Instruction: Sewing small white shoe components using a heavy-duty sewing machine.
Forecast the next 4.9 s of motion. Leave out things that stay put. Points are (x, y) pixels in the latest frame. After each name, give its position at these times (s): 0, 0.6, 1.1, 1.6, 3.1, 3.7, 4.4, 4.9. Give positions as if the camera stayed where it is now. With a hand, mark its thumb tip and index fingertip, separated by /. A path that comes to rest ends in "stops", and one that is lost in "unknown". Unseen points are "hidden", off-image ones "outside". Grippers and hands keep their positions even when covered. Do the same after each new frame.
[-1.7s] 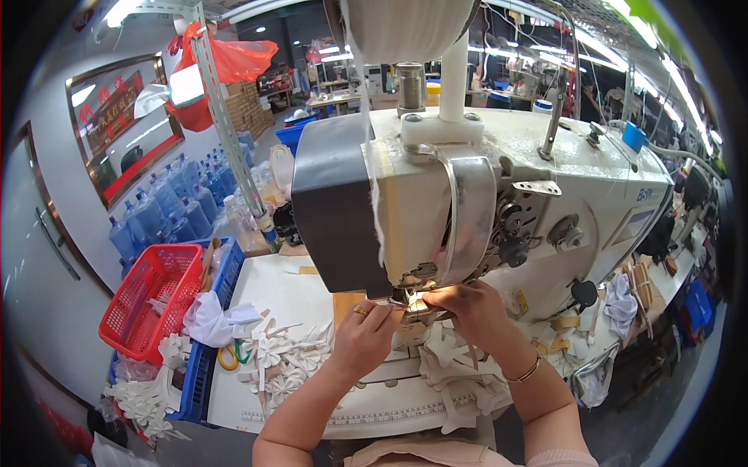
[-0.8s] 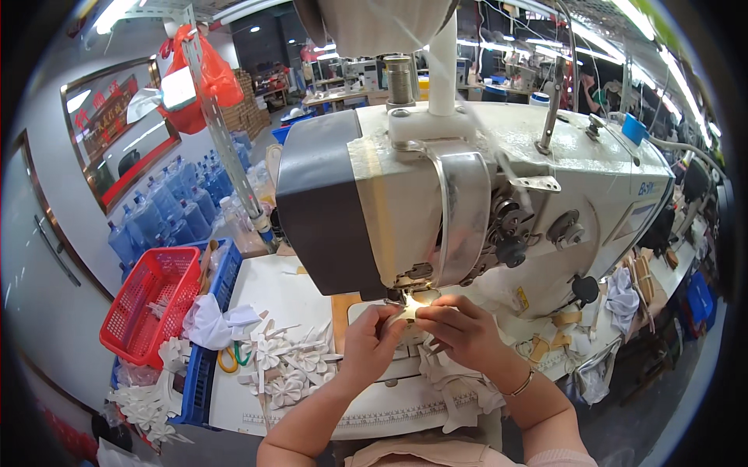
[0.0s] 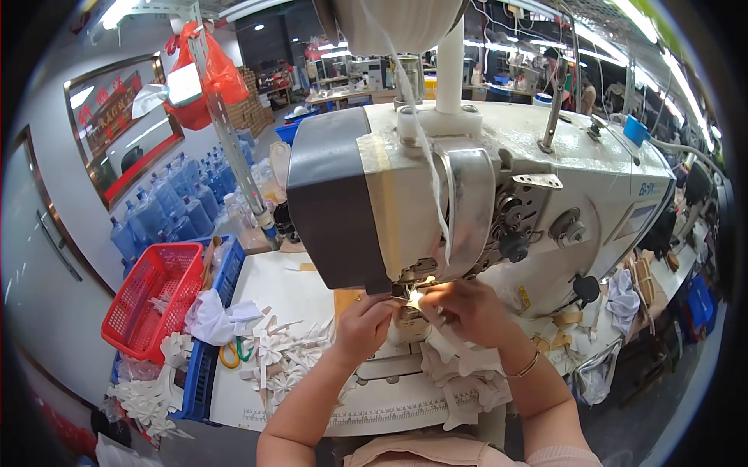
white shoe strap with flower: (421, 307) (414, 303) (427, 313) (409, 360) (373, 365) (282, 237) (346, 283) (346, 283)
white Y-shaped shoe piece: hidden hidden hidden hidden hidden hidden (490, 347) (455, 390)
white flower strap piece: hidden hidden hidden hidden (320, 393) (320, 393) (320, 393) (331, 382)
small metal thread snips: hidden hidden (461, 305) (430, 362) (392, 371) (492, 338) (514, 339) (462, 380)
left hand: (390, 309)/(397, 302) (387, 306)/(396, 301) (394, 308)/(399, 304) (386, 372)/(389, 371) (372, 378)/(379, 367) (323, 253)/(330, 251) (313, 376)/(314, 370) (345, 389)/(347, 372)
right hand: (448, 309)/(429, 301) (436, 316)/(424, 305) (456, 304)/(450, 291) (429, 374)/(427, 360) (392, 377)/(389, 369) (489, 342)/(489, 332) (512, 330)/(505, 327) (446, 387)/(436, 379)

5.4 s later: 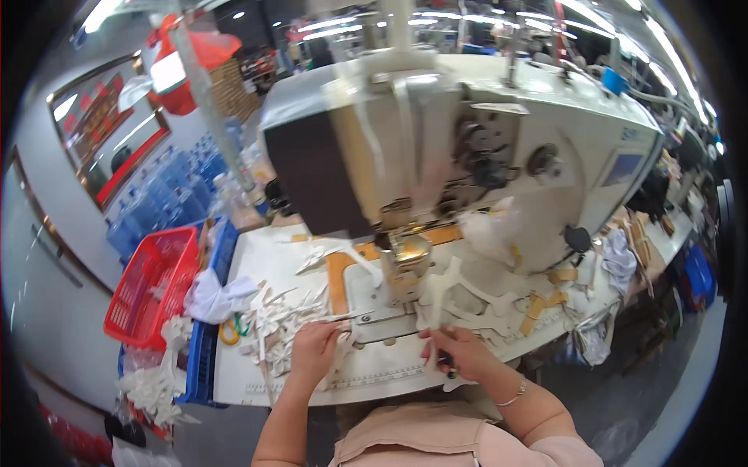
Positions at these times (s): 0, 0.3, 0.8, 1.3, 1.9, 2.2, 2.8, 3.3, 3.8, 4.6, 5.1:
white Y-shaped shoe piece: (439, 306) (434, 324) (449, 336) (414, 335) (465, 284) (453, 297) (425, 313) (421, 315) (428, 329) (409, 345) (410, 345)
white flower strap piece: (337, 344) (337, 344) (338, 344) (338, 345) (314, 340) (336, 351) (390, 354) (380, 348) (363, 351) (348, 350) (354, 353)
small metal thread snips: (445, 360) (449, 323) hidden hidden (466, 328) (457, 334) (447, 338) (455, 320) (441, 317) (418, 336) (420, 337)
left hand: (339, 333)/(338, 328) (398, 342)/(404, 337) (444, 356)/(444, 343) (338, 351)/(334, 347) (354, 349)/(350, 343) (345, 332)/(342, 330) (412, 337)/(410, 335) (407, 329)/(402, 331) (383, 344)/(383, 340) (382, 345)/(378, 345) (387, 348)/(381, 348)
right hand: (433, 332)/(422, 338) (440, 329)/(436, 322) (542, 383)/(542, 372) (435, 319)/(428, 315) (462, 302)/(455, 301) (443, 314)/(442, 300) (442, 311)/(442, 305) (440, 334)/(444, 319) (423, 330)/(423, 344) (404, 351)/(399, 347) (405, 350)/(403, 349)

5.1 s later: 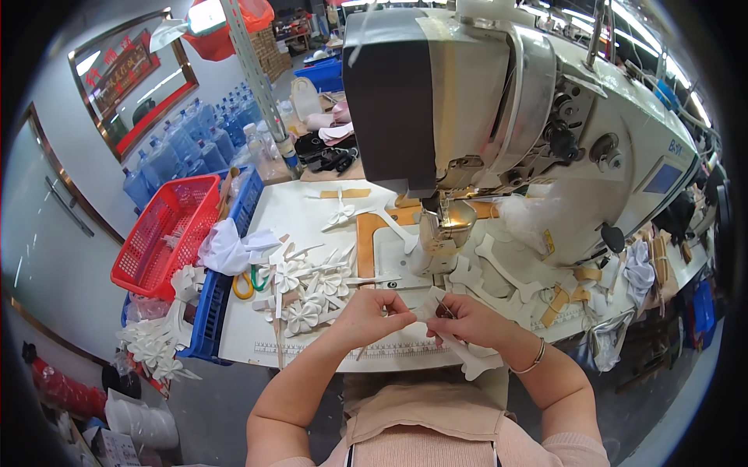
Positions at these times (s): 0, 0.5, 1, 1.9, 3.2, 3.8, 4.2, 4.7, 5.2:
white Y-shaped shoe piece: (435, 318) (445, 310) (445, 300) (463, 239) (441, 231) (445, 230) (445, 229) (442, 240) (444, 227)
white flower strap piece: (392, 318) (401, 314) (407, 307) (405, 247) (395, 240) (426, 237) (424, 235) (417, 229) (428, 228)
small metal thread snips: (445, 311) (449, 307) (452, 295) (480, 229) hidden hidden hidden hidden hidden
left hand: (411, 318)/(404, 317) (418, 317)/(411, 315) (421, 305)/(416, 304) (429, 223)/(429, 219) (422, 214)/(423, 205) (431, 253)/(450, 239) (433, 252)/(449, 241) (412, 230)/(420, 219) (414, 247)/(433, 233)
right hand: (429, 323)/(426, 321) (433, 319)/(431, 322) (435, 303)/(433, 307) (462, 232)/(464, 218) (462, 250)/(455, 222) (462, 195)/(459, 180) (461, 201)/(461, 186) (488, 212)/(483, 200) (475, 241)/(462, 222)

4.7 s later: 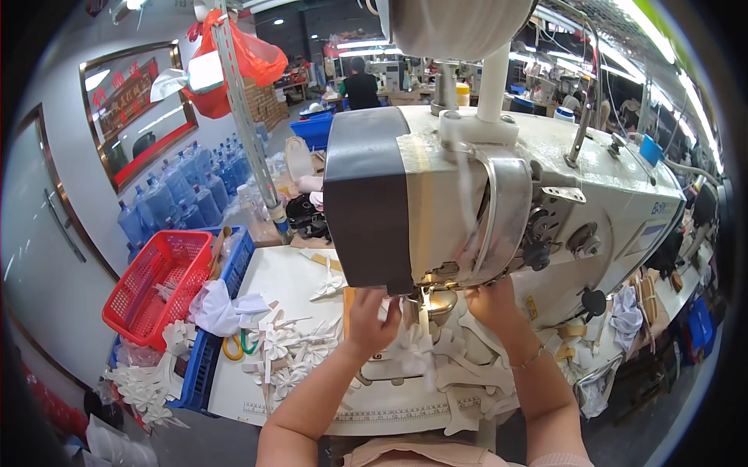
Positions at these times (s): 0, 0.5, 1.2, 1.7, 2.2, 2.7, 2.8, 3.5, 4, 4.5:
left hand: (395, 307)/(403, 297) (397, 324)/(414, 312) (400, 320)/(412, 309) (393, 312)/(405, 300) (399, 318)/(412, 307) (401, 314)/(410, 307) (400, 315)/(406, 308) (402, 316)/(408, 308) (402, 313)/(404, 308) (402, 323)/(407, 318)
right hand: (470, 286)/(465, 274) (455, 318)/(442, 303) (451, 310)/(439, 298) (457, 319)/(441, 304) (445, 324)/(434, 314) (440, 328)/(430, 321) (441, 327)/(430, 319) (444, 326)/(434, 312) (442, 324)/(433, 307) (493, 321)/(491, 294)

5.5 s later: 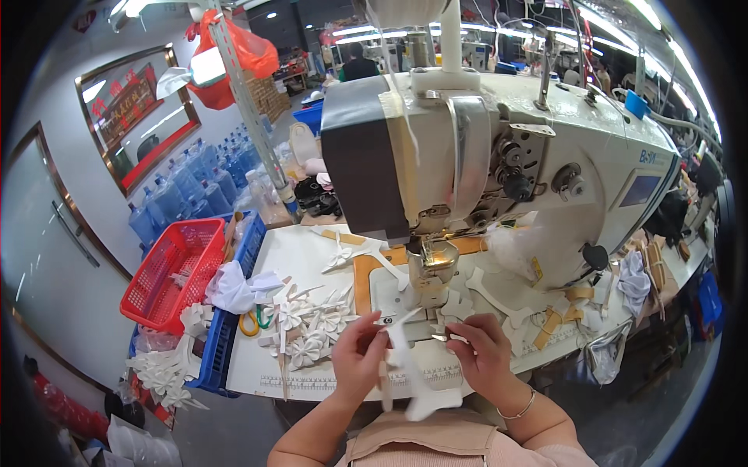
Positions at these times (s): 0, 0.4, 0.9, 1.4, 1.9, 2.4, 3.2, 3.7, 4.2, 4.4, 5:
white Y-shaped shoe piece: (409, 364) (406, 332) (334, 271) (385, 253) (375, 246) stops
white flower strap piece: (385, 371) (392, 394) (334, 324) (355, 260) (341, 250) stops
white Y-shaped shoe piece: (496, 300) (496, 300) (496, 300) (496, 300) (483, 287) (489, 307) (427, 324) (420, 331) (415, 337) (415, 335) (430, 296)
white flower strap piece: hidden hidden hidden hidden (340, 344) (334, 343) (367, 343) (367, 352) (372, 351) (375, 352) (386, 322)
small metal thread snips: (450, 339) (425, 341) (465, 320) (521, 312) (514, 308) (506, 304) (445, 327) (436, 335) (432, 337) (433, 337) (497, 294)
left hand: (385, 337)/(378, 316) (400, 351)/(407, 344) (326, 279)/(329, 273) (355, 276)/(371, 252) (334, 312)/(337, 307) (340, 355)/(336, 348) (390, 325)/(390, 324) (399, 338)/(392, 336) (399, 340)/(393, 338) (401, 343)/(395, 342) (415, 301)/(412, 307)
right hand: (445, 343)/(453, 326) (424, 351)/(428, 337) (457, 323)/(467, 312) (508, 319)/(516, 308) (495, 287)/(494, 278) (507, 292)/(497, 294) (436, 341)/(431, 336) (423, 350)/(419, 341) (415, 348)/(416, 346) (410, 347)/(415, 349) (473, 289)/(476, 288)

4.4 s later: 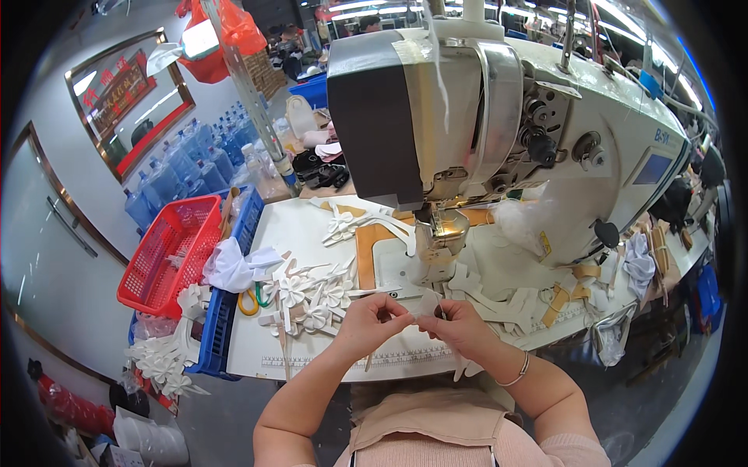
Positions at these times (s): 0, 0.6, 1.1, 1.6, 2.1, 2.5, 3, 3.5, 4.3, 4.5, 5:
white Y-shaped shoe piece: (428, 311) (444, 269) (449, 228) (447, 225) (447, 226) (440, 246) (442, 230) (442, 234) (444, 223) stops
white flower strap piece: (381, 329) (393, 297) (404, 256) (406, 255) (403, 256) (415, 266) (423, 247) (422, 240) stops
small metal thread snips: (442, 313) (507, 268) (468, 235) (465, 242) (465, 242) hidden hidden hidden hidden hidden hidden
left hand: (409, 319)/(402, 319) (423, 274)/(420, 281) (426, 229)/(428, 228) (423, 228)/(425, 228) (425, 223)/(427, 222) (422, 250)/(425, 246) (430, 262)/(443, 246) (429, 254)/(443, 239) (413, 253)/(427, 238) (410, 248)/(419, 238) (429, 249)/(425, 243)
right hand: (418, 323)/(423, 325) (483, 263)/(486, 261) (445, 241)/(445, 220) (447, 247)/(442, 218) (448, 246)/(446, 218) (483, 234)/(466, 223) (473, 224)/(457, 212) (471, 220)/(456, 209) (473, 238)/(453, 224) (471, 236)/(451, 222) (465, 260)/(450, 245)

